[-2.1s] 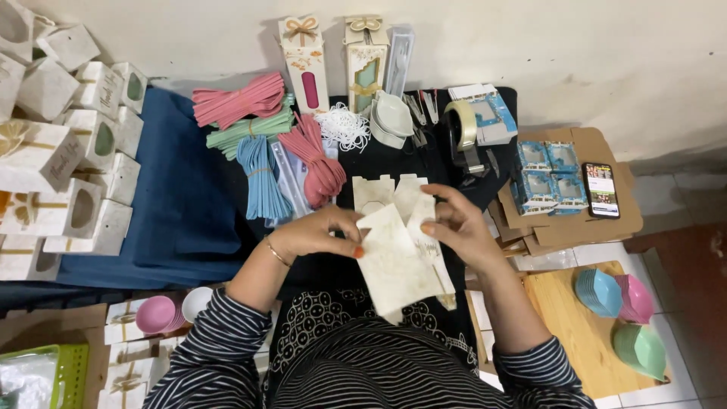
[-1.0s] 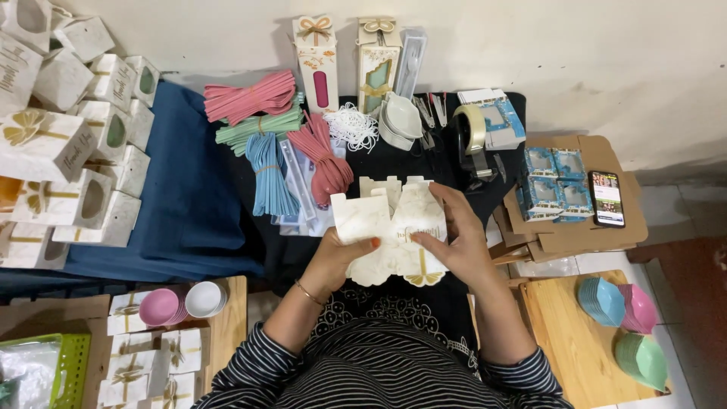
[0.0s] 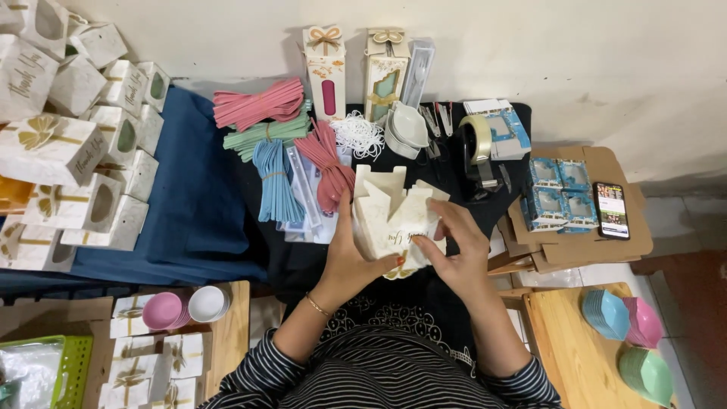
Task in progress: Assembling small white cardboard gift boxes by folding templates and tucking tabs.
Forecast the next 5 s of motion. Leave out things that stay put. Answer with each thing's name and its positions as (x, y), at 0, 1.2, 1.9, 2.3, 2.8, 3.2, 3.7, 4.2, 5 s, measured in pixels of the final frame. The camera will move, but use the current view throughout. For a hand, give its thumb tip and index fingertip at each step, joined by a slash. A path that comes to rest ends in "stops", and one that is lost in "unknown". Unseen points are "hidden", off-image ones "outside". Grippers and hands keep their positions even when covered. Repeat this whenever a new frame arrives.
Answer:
white cardboard gift box with gold bow print: (396, 228) (400, 220) (408, 242) (393, 238) (393, 261) (395, 244) (399, 237) (402, 237) (396, 241)
left hand: (405, 262)/(345, 188) (408, 271)/(367, 185) (413, 275)/(392, 208) (365, 249)/(363, 241) (398, 261)/(399, 235) (401, 260)/(397, 227) (402, 257)/(402, 228) (403, 269)/(398, 229) (400, 276)/(401, 230)
right hand: (415, 235)/(434, 202) (417, 241)/(407, 232) (417, 248)/(412, 240) (418, 242)/(421, 254) (432, 253)/(430, 231) (419, 253)/(422, 234) (422, 249)/(418, 238) (423, 250)/(415, 245) (450, 244)/(446, 222)

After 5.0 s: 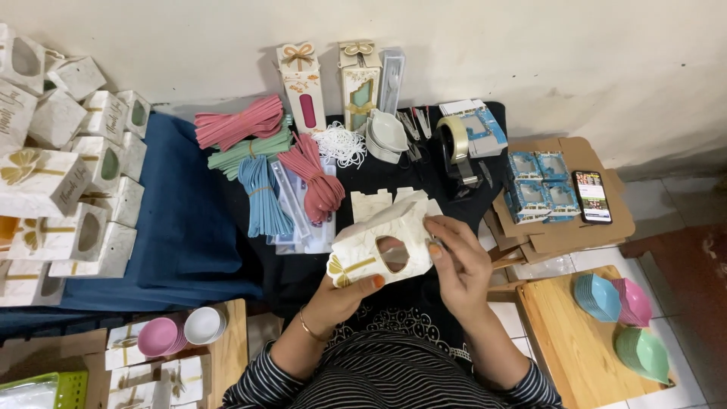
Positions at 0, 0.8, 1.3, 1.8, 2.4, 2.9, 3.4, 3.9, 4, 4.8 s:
left hand: (389, 277)/(385, 232) (398, 277)/(406, 253) (388, 282)/(401, 270) (381, 289)/(394, 261) (379, 266)/(380, 225) (397, 264)/(397, 237) (397, 265)/(406, 243) (397, 264)/(405, 244) (398, 265)/(405, 246) (351, 265)/(368, 217)
right hand: (432, 241)/(427, 221) (414, 252)/(410, 226) (415, 263)/(411, 234) (409, 265)/(410, 211) (458, 257)/(454, 240) (407, 254)/(413, 229) (404, 254)/(410, 226) (414, 255)/(409, 235) (414, 257)/(409, 238) (413, 268)/(429, 223)

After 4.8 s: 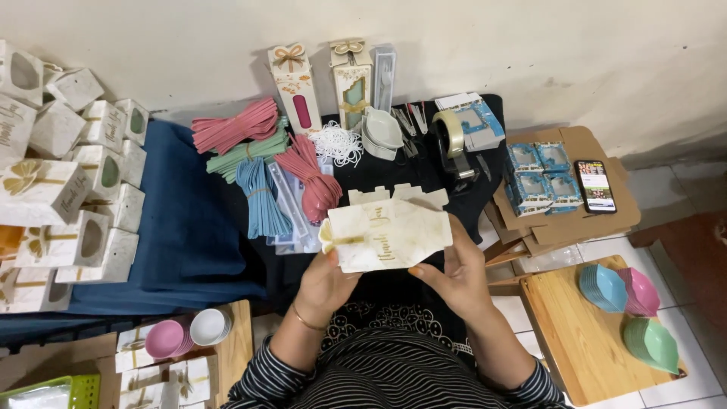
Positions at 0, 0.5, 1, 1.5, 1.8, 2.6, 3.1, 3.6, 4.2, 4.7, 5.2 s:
white cardboard gift box with gold bow print: (387, 234) (394, 240) (398, 264) (391, 272) (392, 266) (379, 250) (380, 247) (388, 250) (400, 217) (388, 218) (382, 237)
left hand: (346, 262)/(362, 214) (378, 266)/(379, 222) (345, 242)/(387, 237) (334, 270)/(383, 245) (360, 278)/(390, 245) (358, 250)/(384, 232) (366, 234)/(374, 214) (349, 234)/(371, 226) (367, 269)/(331, 213) (388, 249)/(369, 204) (346, 281)/(351, 183)
right hand: (407, 263)/(421, 218) (447, 249)/(453, 242) (446, 262)/(443, 247) (431, 275)/(428, 274) (434, 285)/(433, 286) (404, 263)/(407, 252) (397, 266)/(396, 257) (454, 258)/(455, 195) (446, 194)/(425, 200) (417, 212)/(410, 203) (421, 206)/(403, 205)

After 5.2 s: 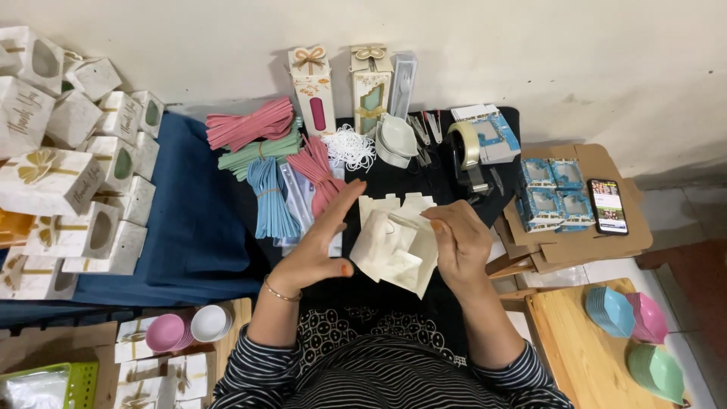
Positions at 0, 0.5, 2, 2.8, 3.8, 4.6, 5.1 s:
left hand: (360, 290)/(368, 189) (398, 276)/(375, 201) (395, 264)/(370, 198) (386, 245)/(372, 201) (380, 244)/(379, 225) (391, 253)/(388, 232) (367, 249)/(370, 240)
right hand: (440, 218)/(421, 215) (461, 234)/(430, 190) (396, 240)/(405, 215) (419, 213)/(413, 198) (401, 246)/(404, 210) (402, 259)/(404, 230) (411, 262)/(419, 212)

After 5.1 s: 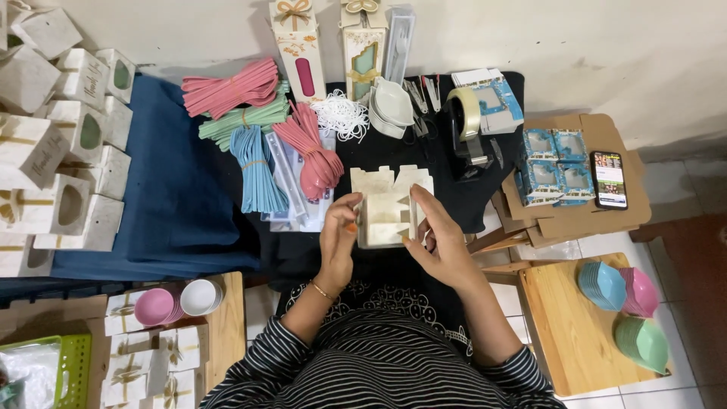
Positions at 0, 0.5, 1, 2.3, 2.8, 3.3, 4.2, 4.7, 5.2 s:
left hand: (357, 227)/(361, 217) (373, 254)/(405, 222) (364, 250)/(370, 230) (401, 250)/(394, 223) (386, 241)/(381, 189) (378, 265)/(344, 180) (398, 273)/(351, 201) (392, 265)/(343, 200) (389, 260)/(336, 199)
right hand: (404, 239)/(414, 188) (402, 251)/(409, 195) (403, 249)/(406, 192) (404, 246)/(407, 202) (406, 250)/(413, 198) (407, 250)/(427, 177) (349, 287)/(379, 247) (356, 278)/(372, 233) (351, 276)/(357, 222)

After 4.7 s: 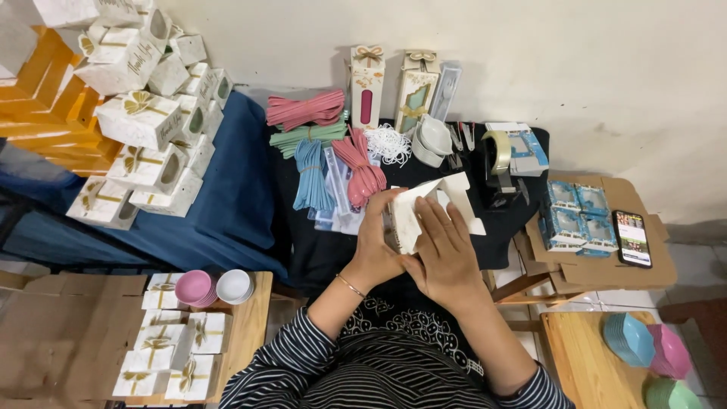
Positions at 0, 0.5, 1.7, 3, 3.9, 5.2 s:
white cardboard gift box with gold bow print: (427, 216) (421, 213) (421, 217) (435, 239) (431, 235) (443, 236)
left hand: (427, 256)/(391, 194) (426, 250)/(386, 193) (432, 248)/(408, 211) (450, 274)/(449, 245) (441, 266)/(430, 207) (459, 286)/(433, 203)
right hand: (398, 255)/(414, 223) (393, 254)/(405, 207) (479, 247)/(481, 195) (448, 215)/(449, 207) (444, 255)/(438, 244) (459, 229)/(463, 196)

